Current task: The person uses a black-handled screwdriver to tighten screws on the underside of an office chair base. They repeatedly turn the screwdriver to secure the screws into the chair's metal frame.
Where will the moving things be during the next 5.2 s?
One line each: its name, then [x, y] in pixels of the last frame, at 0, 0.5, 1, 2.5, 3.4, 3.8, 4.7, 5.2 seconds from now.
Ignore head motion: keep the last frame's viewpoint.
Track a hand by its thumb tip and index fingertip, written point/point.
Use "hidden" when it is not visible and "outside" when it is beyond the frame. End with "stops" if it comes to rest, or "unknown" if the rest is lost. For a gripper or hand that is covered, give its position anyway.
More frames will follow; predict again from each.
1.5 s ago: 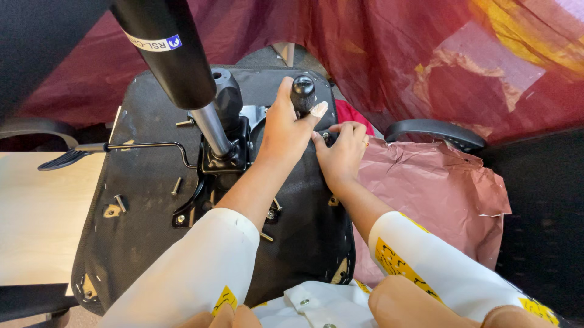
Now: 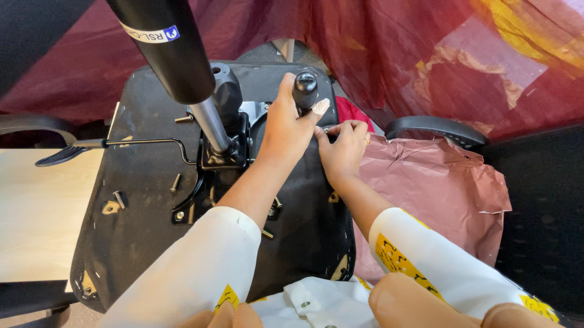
right hand: [320, 132]/[334, 129] [322, 133]/[325, 129] [321, 133]/[332, 126] [321, 133]/[333, 129] [322, 134]/[328, 127] [321, 134]/[329, 127] [322, 131]/[331, 130] [314, 140]/[310, 129]

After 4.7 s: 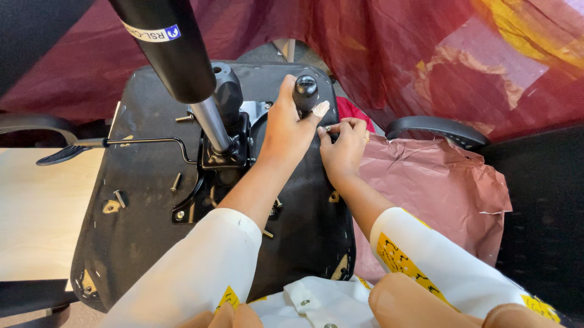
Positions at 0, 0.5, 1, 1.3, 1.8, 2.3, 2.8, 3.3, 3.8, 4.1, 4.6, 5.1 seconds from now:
black-handled screwdriver: [306, 93] [307, 97] [294, 125] [293, 136] [286, 145] [301, 159] [303, 185] [320, 154] [314, 70] [314, 58] [309, 58] [310, 53]
silver screw: [327, 129] hidden hidden hidden hidden hidden [257, 163] stops
left hand: [326, 106]/[305, 92] [327, 107]/[305, 93] [318, 129]/[304, 122] [316, 144]/[301, 136] [309, 156]/[298, 144] [335, 182]/[319, 123] [138, 49]/[169, 53] [115, 35]/[174, 53] [76, 49]/[154, 60] [102, 70]/[156, 67] [177, 109]/[206, 125] [196, 119]/[215, 129]
right hand: [322, 131]/[331, 130] [314, 140]/[310, 129] [296, 170]/[293, 160] [285, 193]/[277, 182] [288, 197]/[281, 184] [287, 167]/[291, 152] [280, 164]/[292, 164] [291, 143]/[301, 143] [294, 83]/[304, 77] [297, 65]/[305, 63] stops

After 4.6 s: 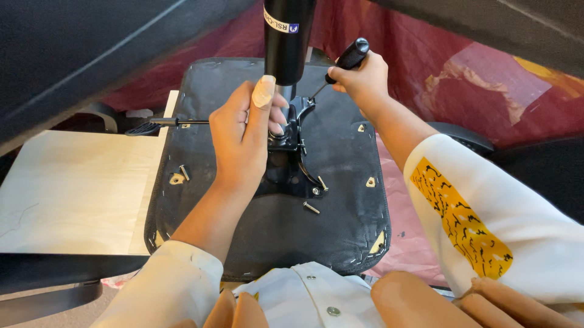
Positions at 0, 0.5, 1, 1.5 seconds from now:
black-handled screwdriver: [346, 61] [347, 57] [339, 53] [330, 77]
left hand: [267, 85]/[280, 103] [270, 98]/[280, 110] [293, 88]/[272, 56] [290, 97]/[277, 72]
right hand: [330, 71]/[340, 66] [333, 69]/[342, 65] [330, 43]/[349, 48] [333, 62]/[349, 55]

